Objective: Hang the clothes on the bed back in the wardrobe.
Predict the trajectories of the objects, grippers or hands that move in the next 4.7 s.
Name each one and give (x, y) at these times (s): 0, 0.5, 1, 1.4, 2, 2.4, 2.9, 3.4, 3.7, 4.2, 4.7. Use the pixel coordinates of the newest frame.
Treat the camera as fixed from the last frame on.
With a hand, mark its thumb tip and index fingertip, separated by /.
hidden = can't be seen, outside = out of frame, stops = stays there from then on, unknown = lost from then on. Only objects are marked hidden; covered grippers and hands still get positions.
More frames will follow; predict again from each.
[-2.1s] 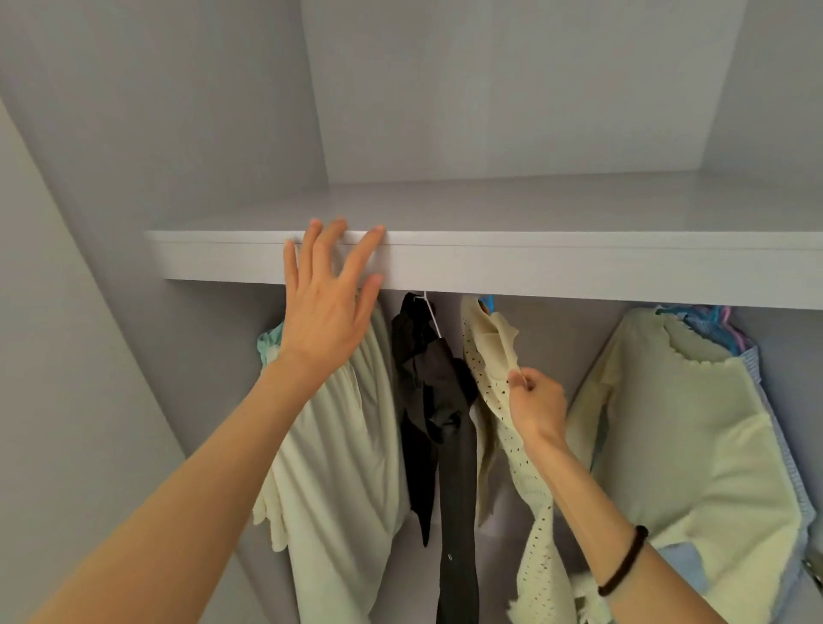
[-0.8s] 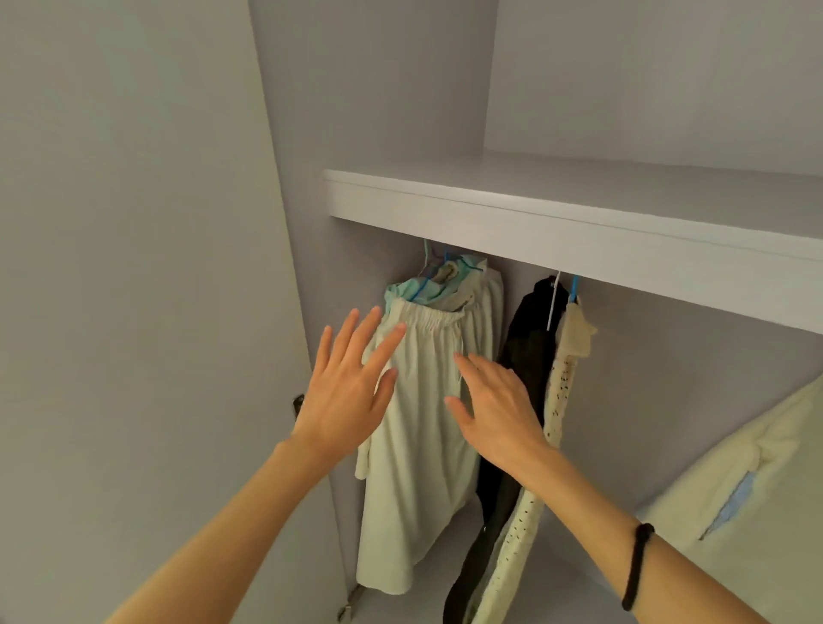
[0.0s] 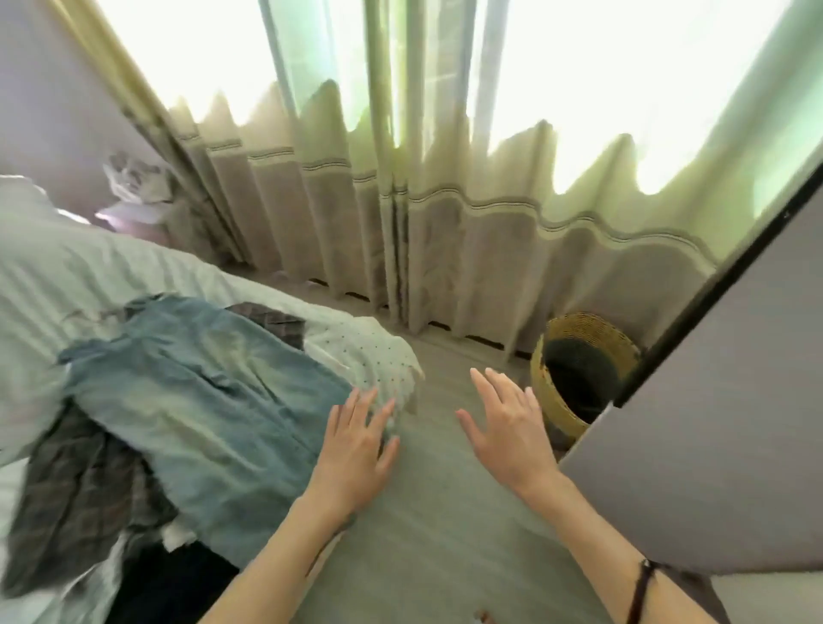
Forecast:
blue jeans on pink hanger: (212, 412) (212, 412) (212, 412) (212, 412) (212, 412) (212, 405) (195, 387) (212, 339) (286, 292) (492, 364) (693, 529)
left hand: (394, 443)/(388, 419) (161, 502)/(137, 478) (105, 462)/(75, 449) (69, 393)/(52, 386) (59, 360)/(45, 357) (57, 345)/(53, 354) (38, 302)/(42, 317) (100, 207)/(102, 223) (209, 145)/(206, 154) (473, 180)/(469, 186) (796, 318)/(769, 326)
right hand: (456, 407)/(472, 362) (219, 431)/(216, 390) (201, 363)/(195, 337) (160, 312)/(159, 293) (153, 293)/(156, 285) (133, 300)/(141, 297) (129, 263)/(136, 262) (204, 197)/(212, 193) (305, 146)/(324, 145) (596, 245)/(622, 256) outside

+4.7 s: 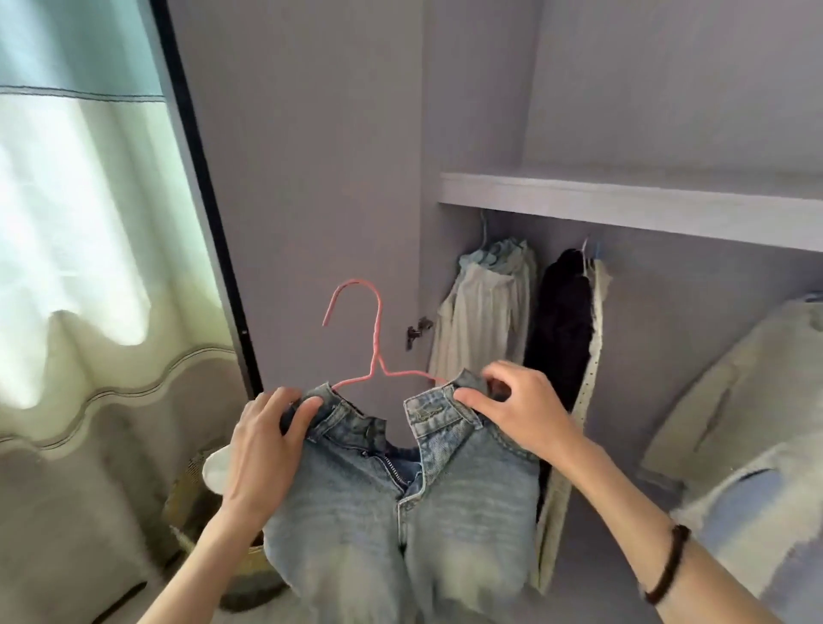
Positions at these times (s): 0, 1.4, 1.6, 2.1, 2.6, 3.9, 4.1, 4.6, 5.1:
cream eyelet garment on blue hanger: (579, 412) (579, 412) (579, 412) (579, 412) (579, 412) (543, 383) (544, 389) (544, 389) hidden
blue jeans on pink hanger: (401, 515) (674, 491) (644, 440) (616, 374) (603, 375) (576, 349) (573, 350) (580, 337) hidden
left hand: (314, 399)/(309, 408) (570, 266)/(581, 237) (572, 228)/(583, 194) (561, 208)/(573, 179) (548, 237)/(558, 209) (558, 312)/(559, 291) (554, 309)/(554, 285) (456, 370)/(439, 351) outside
right hand: (452, 393)/(477, 401) (720, 374)/(719, 384) (683, 329)/(686, 340) (635, 280)/(640, 288) (607, 289)/(613, 285) (570, 305)/(586, 289) (574, 302)/(587, 292) (482, 354)/(481, 330) (279, 590)/(259, 533)

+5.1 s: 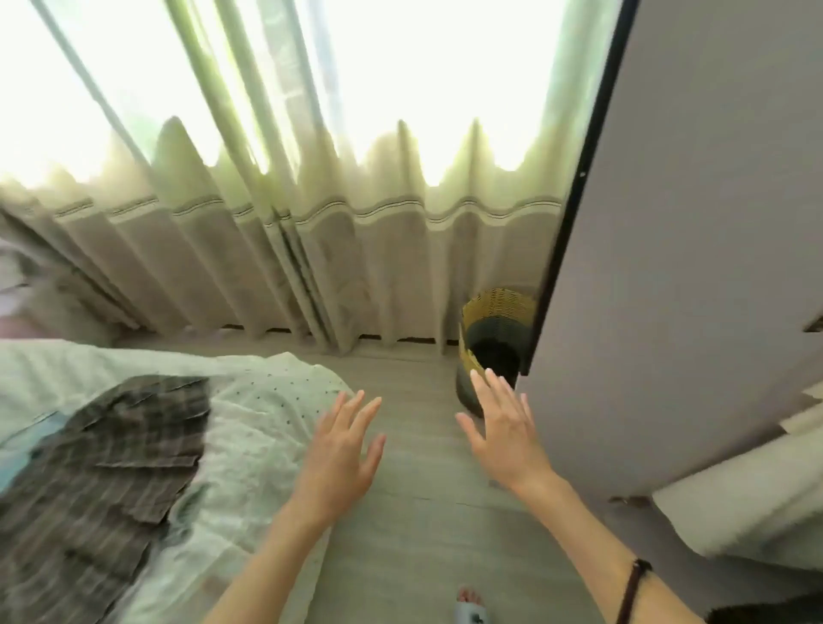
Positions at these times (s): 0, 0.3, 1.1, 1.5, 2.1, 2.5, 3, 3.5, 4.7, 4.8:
brown plaid pleated skirt on pink hanger: (96, 489) (96, 489) (96, 489) (96, 489) (96, 489) (78, 524) (61, 526) outside (552, 483) (586, 521)
left hand: (381, 439)/(378, 414) (177, 510)/(162, 476) outside outside outside outside outside outside (515, 333)/(488, 331) (562, 348)/(532, 344)
right hand: (457, 407)/(472, 359) (258, 435)/(257, 385) (40, 503)/(33, 474) (23, 460)/(24, 440) (44, 443)/(47, 434) (31, 446)/(46, 437) (19, 431)/(39, 428) (17, 361)/(29, 363) (780, 460)/(814, 492) outside

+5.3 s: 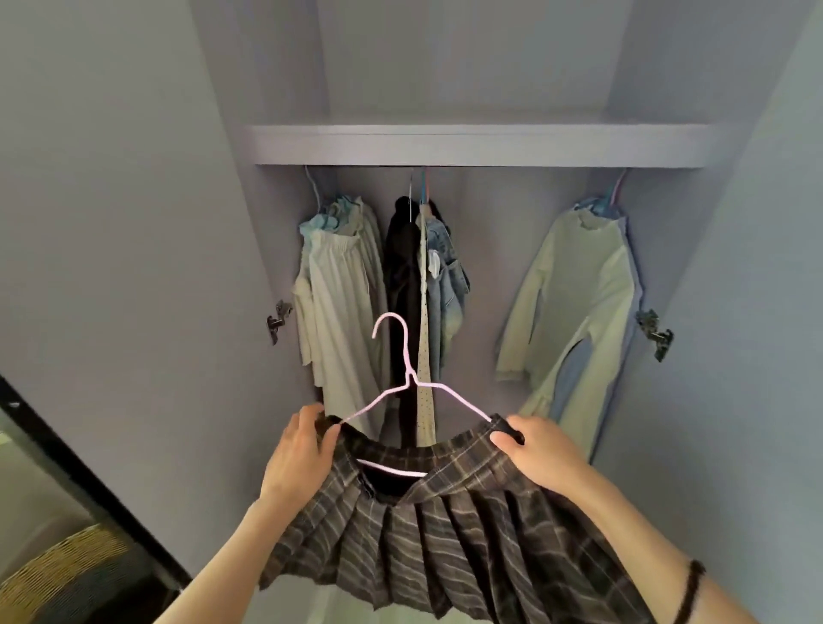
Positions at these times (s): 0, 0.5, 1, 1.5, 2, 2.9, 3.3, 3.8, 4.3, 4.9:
brown plaid pleated skirt on pink hanger: (444, 534) (420, 448) (382, 363) (368, 340) (370, 350) (334, 342) stops
left hand: (335, 422)/(323, 409) (303, 330)/(300, 306) (310, 179)/(304, 150) (303, 139)/(299, 123) (302, 140)/(300, 123) (308, 254)/(312, 222) (291, 351)/(279, 336) outside unknown
right hand: (491, 427)/(508, 447) (405, 357)/(401, 354) (367, 263)/(369, 262) (356, 225)/(359, 225) (348, 238)/(354, 237) (337, 253)/(346, 236) (328, 324)/(322, 303) (160, 600)/(123, 570) unknown

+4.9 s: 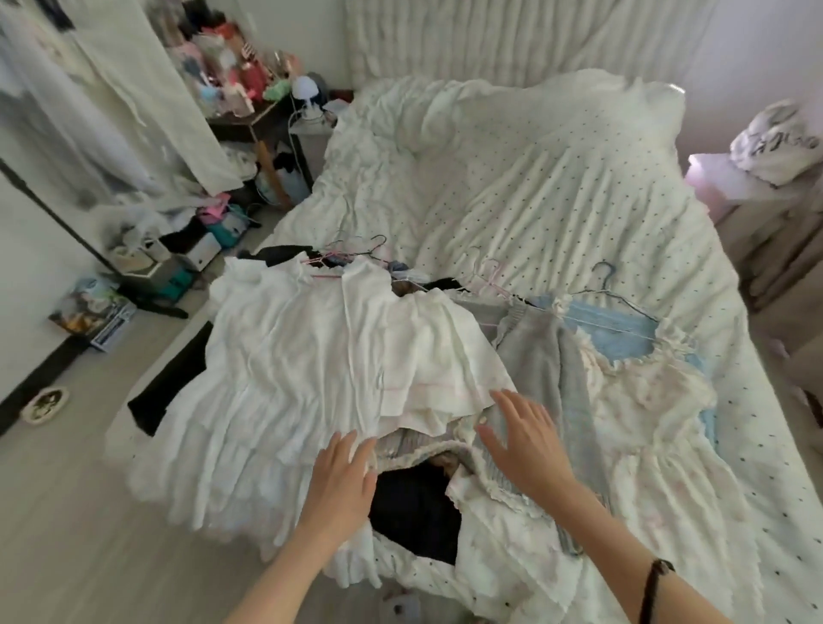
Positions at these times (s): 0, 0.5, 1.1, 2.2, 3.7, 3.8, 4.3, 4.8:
white blouse on coral hanger: (283, 392) (283, 392) (316, 342) (326, 284) hidden hidden hidden hidden
left hand: (371, 462)/(370, 432) (311, 364)/(315, 344) (318, 315)/(319, 315) (297, 204)/(301, 189) unknown
right hand: (476, 417)/(490, 380) (368, 322)/(382, 303) (362, 263)/(374, 258) (389, 212)/(404, 232) unknown

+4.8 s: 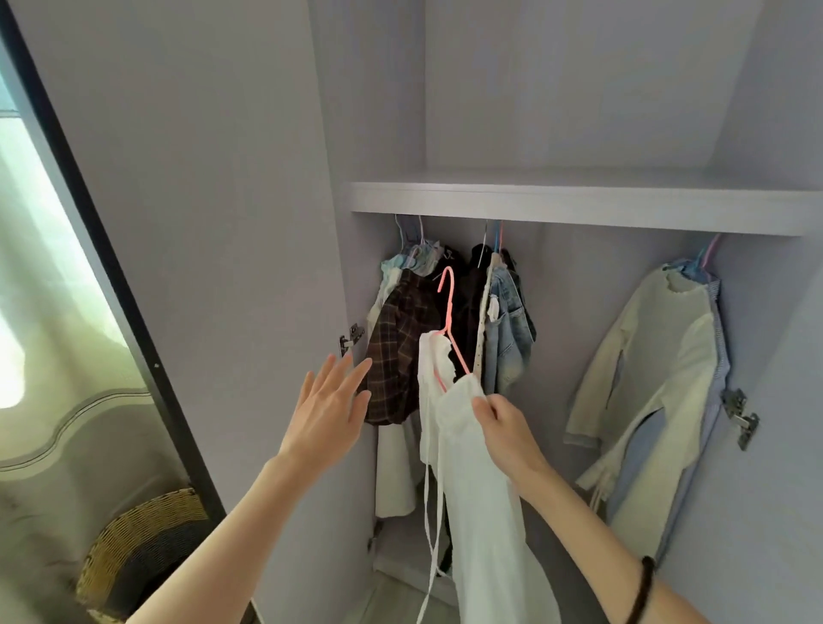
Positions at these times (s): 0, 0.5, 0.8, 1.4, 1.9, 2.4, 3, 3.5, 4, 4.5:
white blouse on coral hanger: (482, 502) (442, 389) (430, 359) (431, 346) (428, 359) (420, 348) (415, 348) (415, 348) hidden hidden
left hand: (362, 383)/(365, 347) (383, 270)/(385, 247) (386, 222)/(385, 200) (383, 194)/(385, 179) (383, 198)/(386, 179) (386, 200)/(386, 177) (375, 293)/(376, 268) (283, 429)/(280, 396) outside unknown
right hand: (475, 395)/(481, 421) (448, 307)/(444, 317) (437, 273)/(432, 280) (431, 257)/(428, 265) (433, 272)/(441, 274) (406, 272)/(412, 276) (403, 296)/(411, 274) (312, 392)/(312, 365) outside unknown

